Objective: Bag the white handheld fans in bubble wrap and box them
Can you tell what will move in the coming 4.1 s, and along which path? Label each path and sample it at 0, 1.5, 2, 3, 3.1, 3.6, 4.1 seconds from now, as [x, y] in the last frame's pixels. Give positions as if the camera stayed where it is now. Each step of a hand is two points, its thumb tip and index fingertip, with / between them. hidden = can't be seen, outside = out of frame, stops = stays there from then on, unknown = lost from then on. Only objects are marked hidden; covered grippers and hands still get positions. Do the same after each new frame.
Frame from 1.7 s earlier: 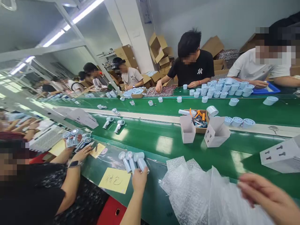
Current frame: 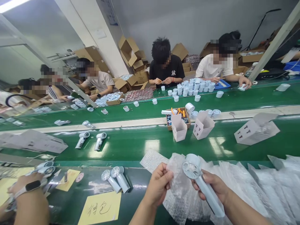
white handheld fan: [202, 182] outside outside outside outside [242, 153] [217, 114]
bubble wrap bag: [177, 175] outside [266, 189] outside outside [271, 152] [227, 111]
left hand: [173, 171]/[170, 173] [227, 195]/[223, 192] outside [250, 224]/outside [253, 209]/[251, 208] [235, 137]/[227, 130] [211, 106]/[206, 107]
right hand: [202, 180]/[193, 176] outside/[222, 199] outside/[239, 209] outside outside [250, 129]/[240, 125] [222, 128]/[220, 118]

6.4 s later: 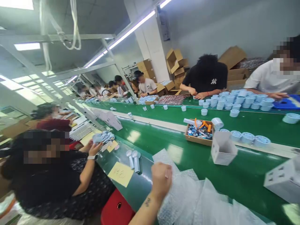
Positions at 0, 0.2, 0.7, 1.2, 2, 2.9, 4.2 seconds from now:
white handheld fan: [136, 161] [135, 159] [155, 174] [171, 193] [159, 205] outside outside
bubble wrap bag: [164, 159] [164, 159] [164, 159] [157, 153] [154, 201] [188, 192] outside
left hand: [167, 169]/[170, 171] [138, 163]/[136, 166] [159, 176]/[162, 186] [157, 164]/[159, 164] [158, 178]/[158, 182] outside [198, 211]/[199, 216]

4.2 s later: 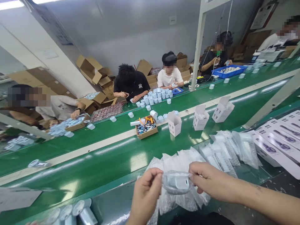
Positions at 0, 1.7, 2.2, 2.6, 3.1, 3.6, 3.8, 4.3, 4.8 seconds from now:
white handheld fan: [176, 182] [178, 122] hidden hidden hidden hidden hidden hidden hidden
white handheld fan: [85, 212] [85, 212] [85, 212] [100, 206] [164, 180] outside [171, 222] [184, 221] [185, 204]
bubble wrap bag: [176, 182] [175, 126] hidden hidden hidden hidden hidden hidden hidden
bubble wrap bag: hidden hidden hidden [144, 207] [144, 207] [154, 192] [145, 210] [150, 192] [155, 191]
small white carton: [174, 124] [175, 132] [181, 126] [185, 122] stops
left hand: [159, 175]/[162, 178] [178, 125]/[178, 123] [129, 172]/[130, 173] [99, 208]/[103, 213] outside [144, 214]/[147, 215] [142, 210]/[145, 216] outside [171, 212]/[175, 210]
right hand: [192, 179]/[195, 184] [179, 130]/[177, 121] unknown

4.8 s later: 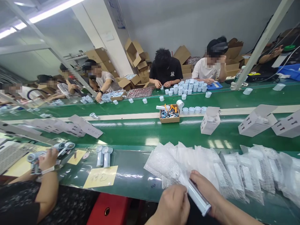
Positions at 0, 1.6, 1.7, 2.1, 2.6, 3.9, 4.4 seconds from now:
white handheld fan: [190, 187] [241, 166] [263, 166] hidden hidden hidden hidden
white handheld fan: [107, 156] [107, 156] [107, 156] [107, 156] [125, 151] [186, 195] [184, 193]
bubble wrap bag: [166, 164] [237, 168] [262, 168] hidden hidden hidden hidden
bubble wrap bag: hidden hidden hidden hidden [167, 168] [168, 190] [167, 180]
left hand: [176, 184]/[180, 185] [197, 186]/[195, 181] [179, 176]/[177, 177] [116, 163]/[116, 164] [128, 157]/[130, 161] [166, 180]/[168, 177] [163, 177]/[163, 183]
right hand: [185, 175]/[190, 180] [230, 159]/[229, 159] [261, 161]/[268, 163] unknown

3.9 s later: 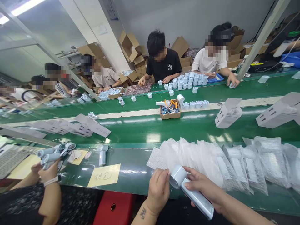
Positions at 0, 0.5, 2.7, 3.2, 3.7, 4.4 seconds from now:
white handheld fan: [102, 154] [102, 154] hidden [176, 154] [195, 178] [186, 192]
bubble wrap bag: [172, 186] [171, 176] hidden hidden hidden hidden
bubble wrap bag: [156, 159] [156, 159] [156, 159] [156, 159] [152, 162] [167, 172]
left hand: [170, 177]/[172, 173] [166, 174]/[167, 180] unknown

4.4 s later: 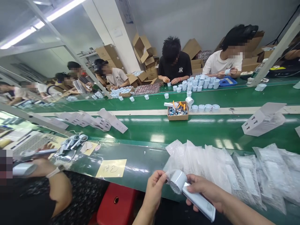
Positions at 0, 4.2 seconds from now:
left hand: [165, 173]/[165, 178] [158, 117]/[158, 117]

